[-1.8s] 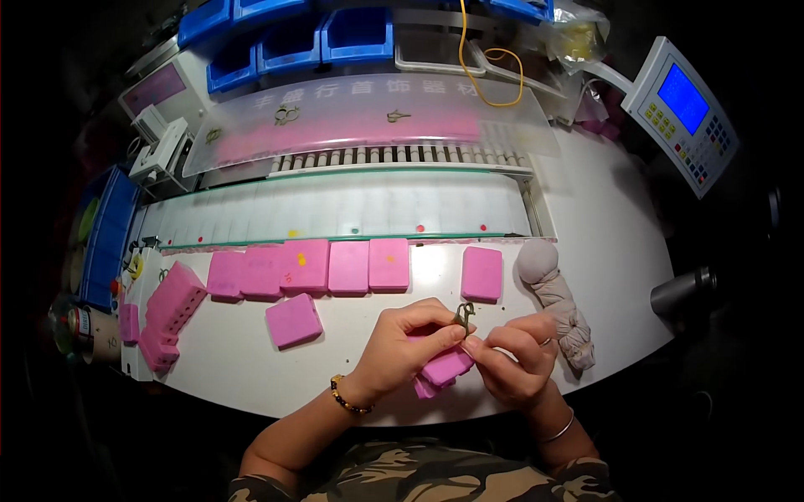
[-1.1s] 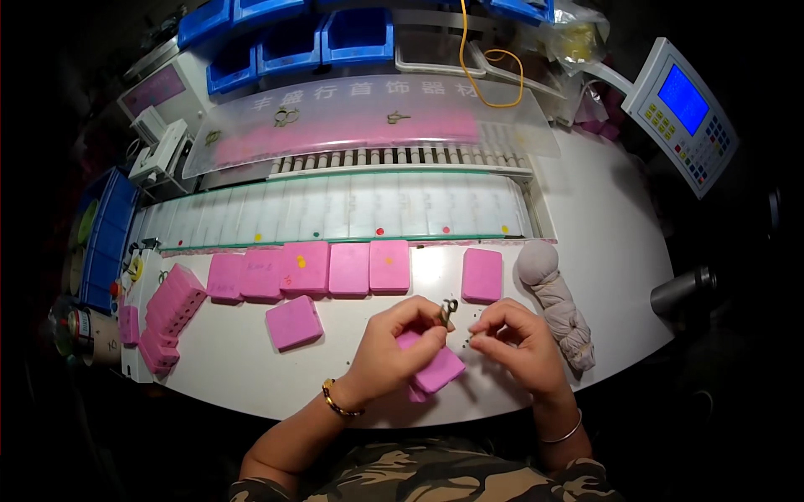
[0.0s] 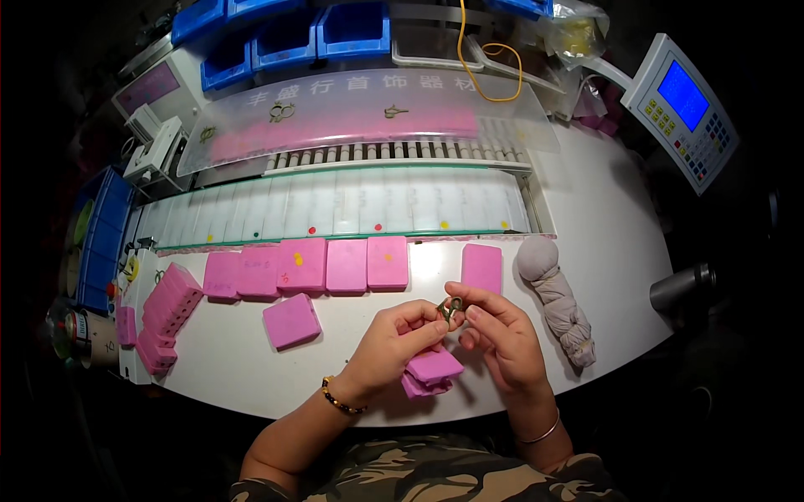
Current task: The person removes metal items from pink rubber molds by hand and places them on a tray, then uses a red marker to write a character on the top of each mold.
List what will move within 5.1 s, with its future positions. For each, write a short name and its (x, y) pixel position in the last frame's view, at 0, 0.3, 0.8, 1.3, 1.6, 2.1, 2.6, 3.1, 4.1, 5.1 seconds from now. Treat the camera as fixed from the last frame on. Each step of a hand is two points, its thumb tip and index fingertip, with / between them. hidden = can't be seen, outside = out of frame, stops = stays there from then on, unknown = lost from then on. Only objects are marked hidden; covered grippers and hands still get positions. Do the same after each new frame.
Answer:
right hand: (471, 312)/(450, 289) (469, 310)/(449, 288) (467, 311)/(449, 287) (465, 310)/(452, 284) (464, 310)/(451, 286) (461, 313)/(450, 291) (459, 314)/(449, 290) (459, 315)/(449, 290) (458, 315)/(450, 295) (455, 322)/(460, 297)

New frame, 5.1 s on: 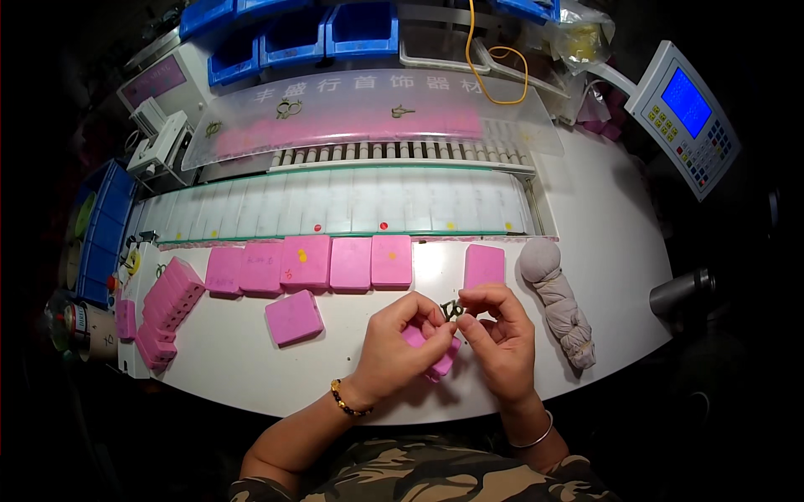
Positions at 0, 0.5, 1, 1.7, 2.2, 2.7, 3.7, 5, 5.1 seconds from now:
small dark green ring casting: (452, 310) (461, 308) (455, 304) (456, 311) (453, 310) (446, 308) (446, 309) (439, 293) (440, 292)
right hand: (459, 321)/(464, 297) (469, 310)/(464, 291) (478, 301)/(464, 286) (468, 308)/(461, 296) (469, 309)/(466, 293) (462, 316)/(456, 300) (462, 315)/(460, 297) (459, 293)/(452, 273) (463, 291)/(453, 274)

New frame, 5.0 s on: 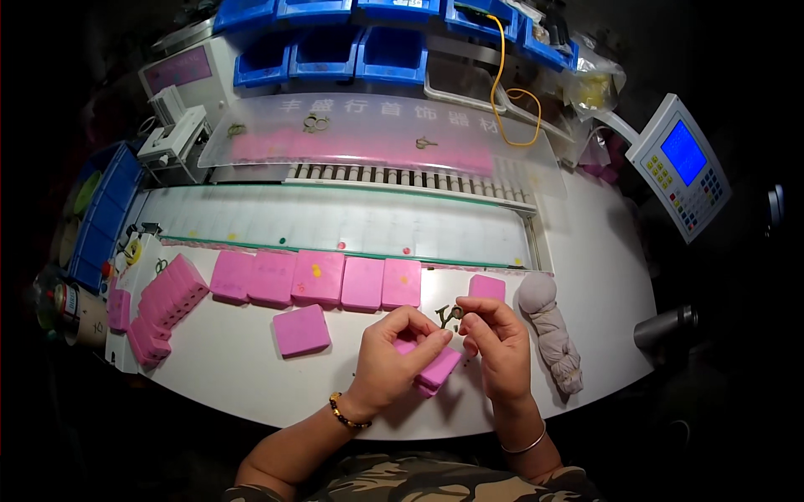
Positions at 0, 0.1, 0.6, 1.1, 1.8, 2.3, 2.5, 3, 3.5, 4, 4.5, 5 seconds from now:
pink rubber mold: (433, 366) (434, 367) (434, 366) (430, 361) (421, 333) (443, 322) (437, 321) (436, 330) (443, 337) (424, 331) (423, 332) (459, 343)
small dark green ring casting: (448, 316) (449, 316) (449, 318) (428, 145) (434, 139) stops
gray cloth powder pouch: (550, 330) (550, 330) (550, 330) (550, 330) (550, 330) (550, 330) (550, 330) (536, 317) (525, 321) (539, 316) (537, 322) (555, 331)
left hand: (445, 336)/(435, 338) (446, 337)/(434, 339) (449, 338)/(437, 338) (442, 326)/(439, 324) (403, 287)/(416, 300) (435, 278)/(446, 294) (415, 265)/(442, 289) (419, 280)/(435, 291) (419, 284)/(441, 289) (403, 280)/(425, 286) (394, 286)/(412, 294) (425, 324)/(450, 327)
right hand: (466, 318)/(460, 299) (469, 316)/(461, 300) (458, 315)/(456, 297) (435, 133)/(437, 131) (433, 372)/(427, 350) (453, 359)/(437, 334) (448, 370)/(428, 343) (535, 333)/(543, 283) (533, 334)/(528, 299) (529, 337)/(536, 303) (538, 332)/(527, 295) (462, 359)/(472, 329)

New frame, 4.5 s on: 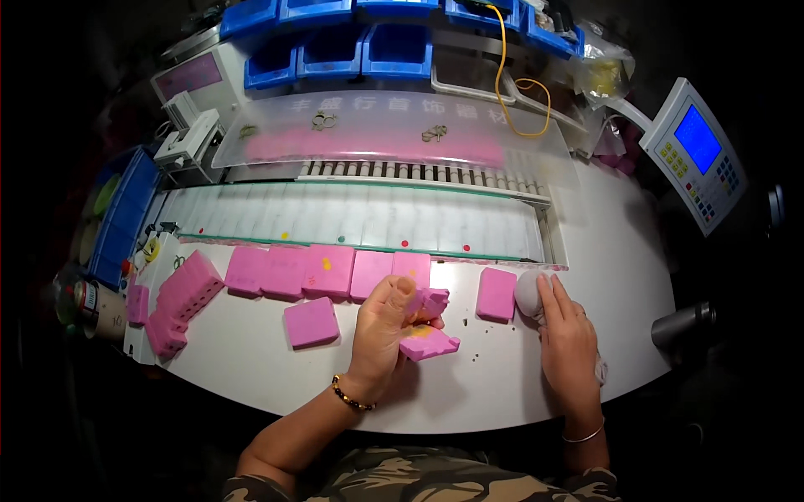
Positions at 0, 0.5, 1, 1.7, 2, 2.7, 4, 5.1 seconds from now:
pink rubber mold: (427, 325) (463, 336) (470, 344) (499, 284) (500, 284) (522, 270) (499, 284) (499, 284)
pink rubber mold with yellow dot: (411, 269) (411, 269) (411, 269) (417, 280) (435, 290) (422, 291) (463, 335) (421, 339)
small dark green ring casting: hidden hidden hidden hidden hidden hidden (445, 334) (420, 332)
left hand: (396, 278)/(417, 287) (426, 316)/(455, 320) (460, 352)/(463, 329) (409, 307)/(422, 244) (429, 320)/(438, 239) (421, 323)/(403, 238) (450, 369)/(453, 298) (402, 279)/(425, 299)
right hand: (549, 327)/(537, 288) (465, 353)/(477, 322) (470, 363)/(479, 337) (510, 293)/(518, 261) (497, 316)/(515, 250) (519, 297)/(532, 236) (470, 369)/(476, 297) (434, 363)/(449, 328)

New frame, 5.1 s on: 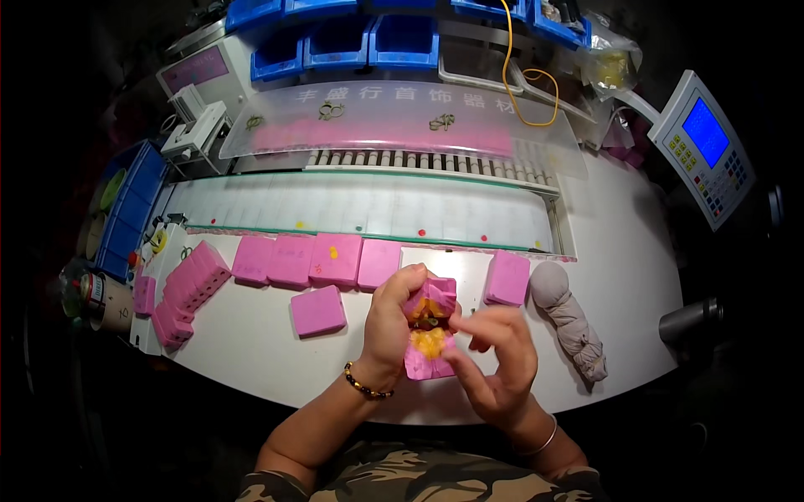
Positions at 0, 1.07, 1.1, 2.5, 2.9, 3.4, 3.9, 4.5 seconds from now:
pink rubber mold with yellow dot: (431, 328) (440, 376) (441, 376) (434, 373) (437, 368) (439, 365) (437, 359) (435, 360)
small dark green ring casting: (430, 321) (480, 311) (480, 312) (466, 314) (466, 314) (472, 321) (469, 313) (460, 304)
left hand: (412, 267)/(435, 288) (464, 326)/(477, 323) (463, 327)/(476, 324) (459, 329)/(464, 336) (457, 330)/(458, 332) (461, 334)/(461, 329) (455, 328)/(453, 324) (451, 324)/(444, 321)
right hand: (444, 352)/(459, 317) (481, 339)/(484, 339) (480, 340)/(483, 340) (483, 318)/(469, 294) (481, 322)/(475, 291) (479, 323)/(480, 294) (479, 322)/(481, 292) (473, 323)/(475, 305)

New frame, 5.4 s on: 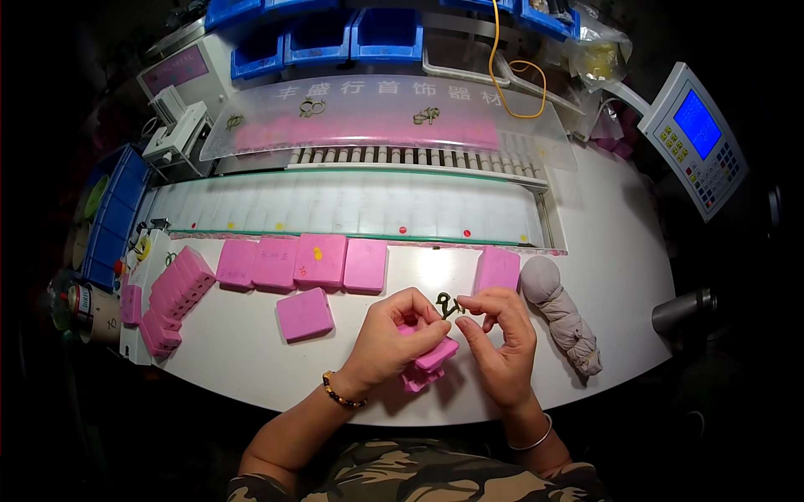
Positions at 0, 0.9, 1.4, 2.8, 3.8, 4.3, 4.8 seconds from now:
pink rubber mold with yellow dot: (428, 359) (429, 348) (429, 349) (419, 346) (416, 345) stops
small dark green ring casting: (448, 305) (453, 310) (453, 311) (426, 294) (416, 287) stops
left hand: (444, 327)/(432, 323) (442, 323)/(431, 323) (444, 326)/(433, 323) (428, 314)/(413, 313) (422, 306)/(411, 306) stops

